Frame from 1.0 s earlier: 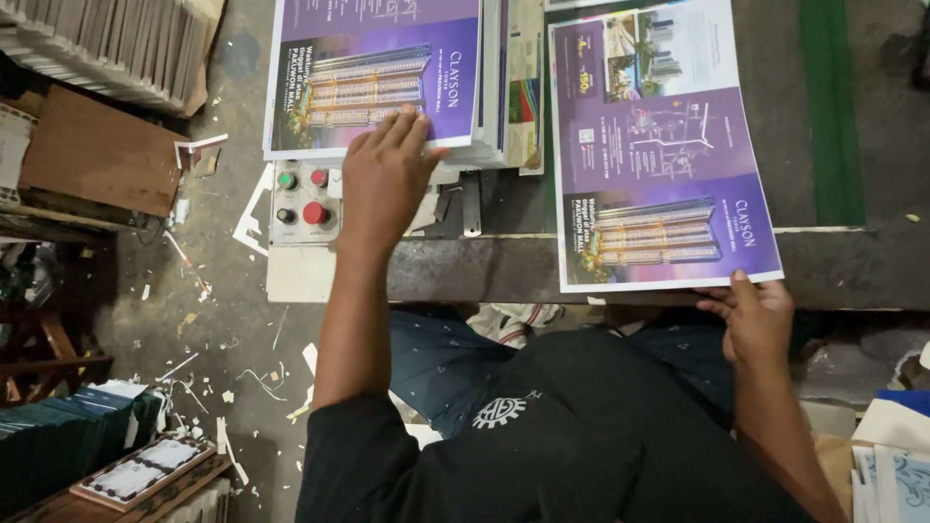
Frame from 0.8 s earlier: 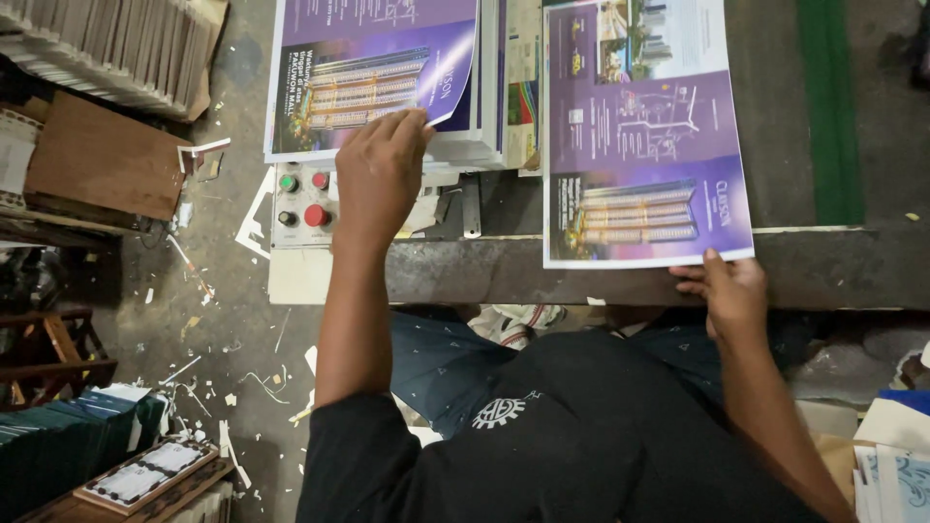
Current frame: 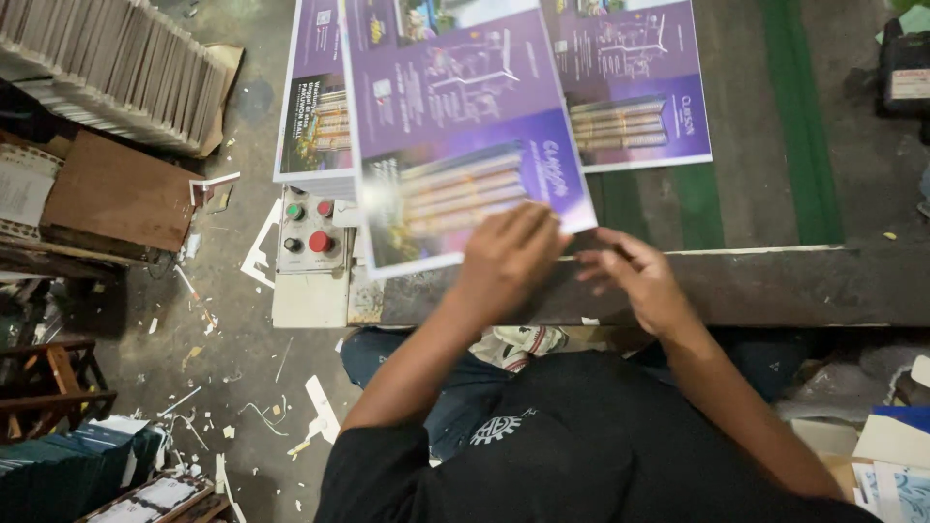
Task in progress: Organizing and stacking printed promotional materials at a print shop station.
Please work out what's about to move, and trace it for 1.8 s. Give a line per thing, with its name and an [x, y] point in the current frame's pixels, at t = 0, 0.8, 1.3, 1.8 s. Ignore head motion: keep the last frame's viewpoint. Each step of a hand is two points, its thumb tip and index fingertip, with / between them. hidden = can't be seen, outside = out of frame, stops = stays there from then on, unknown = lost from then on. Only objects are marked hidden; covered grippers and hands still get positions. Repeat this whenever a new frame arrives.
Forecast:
purple Clayson brochure sheet: [462, 109] [648, 160] [629, 150] [619, 101]
purple Clayson brochure sheet: [317, 84] [317, 84] [375, 98] [404, 108]
left hand: [563, 239]/[553, 219] [463, 190]/[425, 145] [431, 160]/[425, 149] [466, 190]/[462, 186]
right hand: [611, 252]/[598, 232] [756, 273]/[753, 260] [712, 255]/[708, 247] [682, 244]/[693, 224]

